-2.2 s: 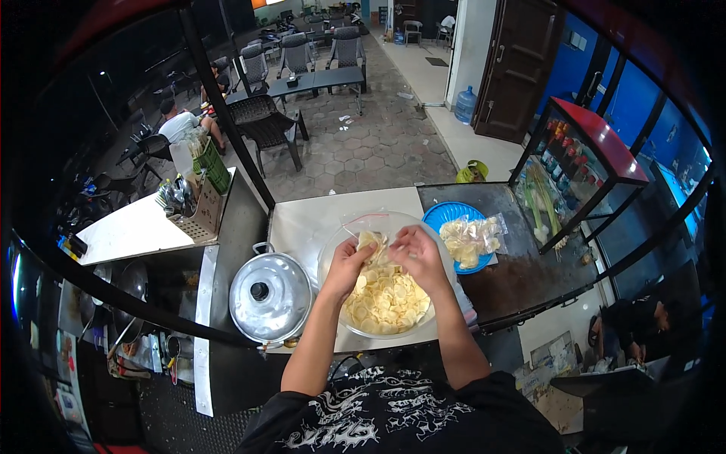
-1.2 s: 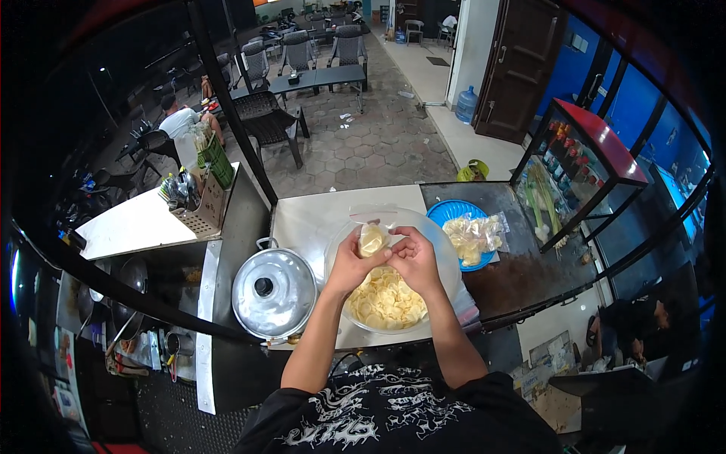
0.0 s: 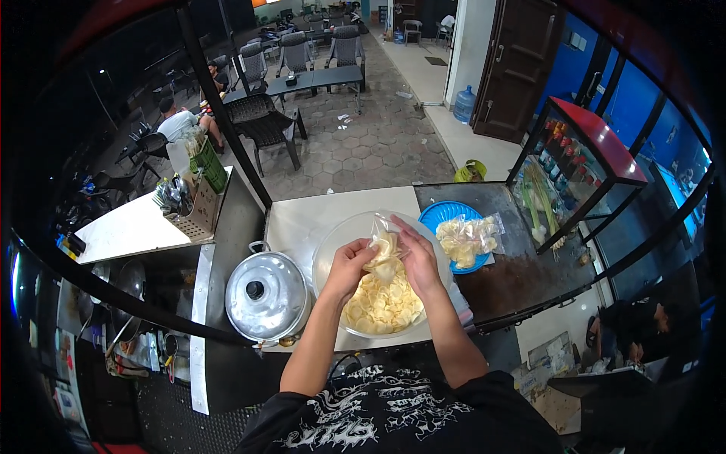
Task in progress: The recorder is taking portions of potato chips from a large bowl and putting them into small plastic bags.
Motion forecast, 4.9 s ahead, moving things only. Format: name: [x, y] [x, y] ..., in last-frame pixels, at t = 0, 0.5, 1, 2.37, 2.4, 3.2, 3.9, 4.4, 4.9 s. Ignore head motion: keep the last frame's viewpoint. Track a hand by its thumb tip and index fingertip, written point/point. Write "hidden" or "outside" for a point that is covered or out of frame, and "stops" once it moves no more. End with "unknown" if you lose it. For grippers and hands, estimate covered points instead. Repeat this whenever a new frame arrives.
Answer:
small clear zip bag: [385, 250] [385, 251] [373, 262] [357, 262] [352, 262] [345, 274] [358, 261] [355, 268] [379, 265]
handful of potato chips: hidden hidden hidden hidden hidden [383, 274] [365, 257] [356, 266] hidden
left hand: [377, 249]/[379, 241] [375, 256]/[378, 242] [383, 269]/[378, 249] [375, 262]/[354, 235] [365, 262]/[347, 237] [365, 283]/[344, 251] [382, 274]/[352, 240] [378, 277]/[351, 242] [397, 288]/[383, 242]
right hand: [402, 234]/[394, 218] [380, 259]/[386, 240] [392, 250]/[385, 247] [398, 249]/[391, 243] [395, 248]/[386, 242] [390, 277]/[384, 273] [377, 257]/[368, 237] [365, 260]/[364, 247] [385, 250]/[387, 252]

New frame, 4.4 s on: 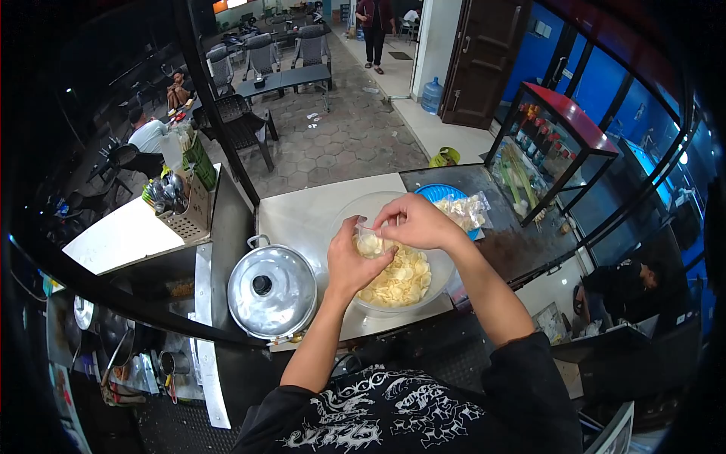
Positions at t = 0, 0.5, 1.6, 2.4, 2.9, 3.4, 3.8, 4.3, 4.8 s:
small clear zip bag: [371, 244] [397, 239] [451, 234] [420, 253] [389, 262] [374, 269] [379, 264] [422, 247] [451, 233]
left hand: [394, 251]/[362, 220] [413, 259]/[393, 218] [429, 217]/[427, 215] [407, 234]/[408, 234] [379, 246]/[382, 246] [371, 252]/[373, 255] [375, 242]/[376, 243] [413, 232]/[413, 231] [444, 217]/[441, 220]
right hand: [382, 234]/[379, 223] [398, 224]/[398, 227] [445, 211]/[444, 214] [419, 233]/[419, 233] [396, 245]/[397, 243] [381, 259]/[383, 259] [394, 254]/[395, 254] [425, 234]/[424, 233] [451, 219]/[449, 221]

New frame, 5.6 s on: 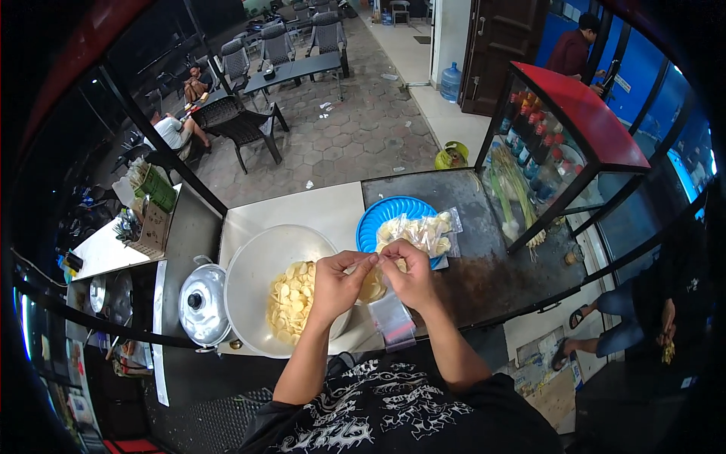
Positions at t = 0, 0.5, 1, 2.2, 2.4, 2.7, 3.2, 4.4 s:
small clear zip bag: [372, 281] [381, 278] [419, 220] [403, 226] stops
small clear zip bag: hidden hidden hidden [400, 326] [405, 335] [421, 359] [326, 358] [364, 373]
left hand: [375, 259]/[375, 259] [380, 255]/[382, 255] [319, 229]/[330, 217] [249, 324]/[246, 314] [254, 326]/[254, 318] [269, 347]/[269, 344] [329, 353]/[340, 353] [358, 359]/[364, 375]
right hand: [382, 261]/[383, 258] [397, 259]/[398, 258] [441, 214]/[438, 218] [407, 340]/[414, 349] [415, 343]/[411, 348] [425, 353]/[426, 358] [330, 379]/[326, 345] [364, 363]/[364, 373]

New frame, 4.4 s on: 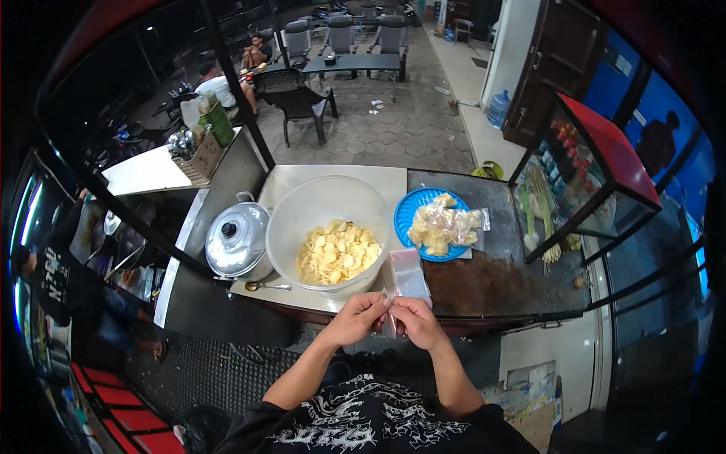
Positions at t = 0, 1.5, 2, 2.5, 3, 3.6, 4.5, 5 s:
small clear zip bag: [389, 316] [311, 229] [302, 238] [319, 245] [271, 213] [249, 225] [280, 217] [321, 226]
handful of potato chips: hidden hidden hidden hidden hidden hidden [335, 267] [338, 210]
left hand: [389, 298]/[389, 317] [297, 225]/[307, 204] [278, 240]/[287, 203] [328, 264]/[331, 229] [295, 233]/[281, 202] [269, 237]/[257, 212] [300, 232]/[292, 200] [330, 243]/[322, 210]
right hand: [390, 307]/[388, 318] [316, 251]/[320, 218] [305, 263]/[312, 223] [323, 239]/[316, 233] [329, 241]/[328, 232] [334, 276]/[323, 253] [334, 274]/[329, 269] [346, 219]/[335, 212]

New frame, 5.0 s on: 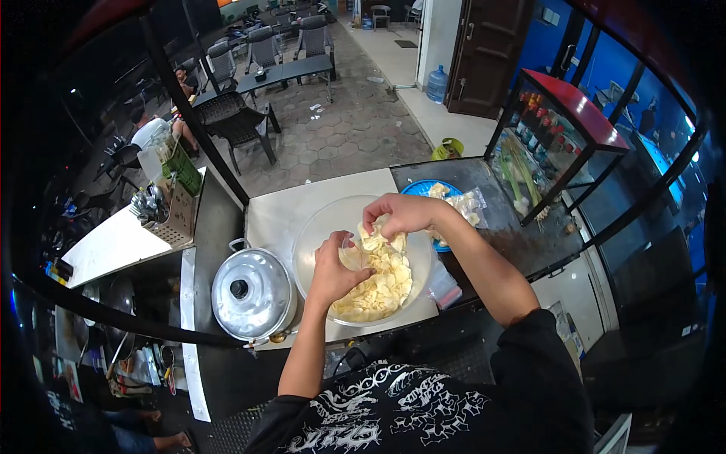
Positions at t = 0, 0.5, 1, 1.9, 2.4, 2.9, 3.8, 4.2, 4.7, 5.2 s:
small clear zip bag: [353, 255] [348, 257] [340, 249] [331, 267] [337, 252] [338, 250] [333, 255] [347, 246] [342, 249] [366, 261]
handful of potato chips: [375, 235] [349, 256] hidden hidden hidden hidden hidden hidden hidden hidden
left hand: [369, 269]/[347, 237] [371, 266]/[349, 241] [364, 255]/[340, 232] [359, 277]/[329, 249] [352, 263]/[325, 236] [360, 257]/[347, 235] [349, 261]/[333, 238] [359, 263]/[345, 238] [365, 261]/[349, 240] [345, 241]/[351, 243]
right hand: [389, 242]/[372, 237] [358, 231]/[336, 217] [350, 227]/[355, 234] [383, 293]/[372, 288] [364, 236]/[350, 223] [369, 238]/[358, 233] [368, 278]/[355, 276] [360, 240]/[339, 228] [363, 228]/[357, 222] [370, 229]/[379, 241]

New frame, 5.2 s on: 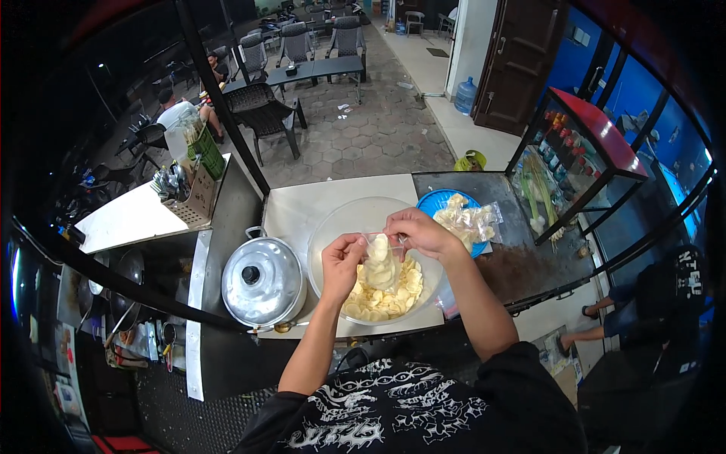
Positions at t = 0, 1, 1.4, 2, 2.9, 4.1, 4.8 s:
small clear zip bag: [380, 261] [369, 241] [371, 230] [309, 247] [327, 249] [402, 252] [386, 253]
left hand: [362, 239]/[367, 241] [357, 233]/[357, 230] [363, 233]/[343, 209] [335, 249]/[308, 220] [355, 258]/[331, 221] [415, 247]/[380, 214] [414, 259]/[383, 236]
right hand: [387, 230]/[395, 242] [389, 224]/[387, 219] [390, 208]/[385, 211] [375, 271]/[374, 261] [378, 258]/[378, 257] [402, 243]/[401, 228] [389, 254]/[394, 245]

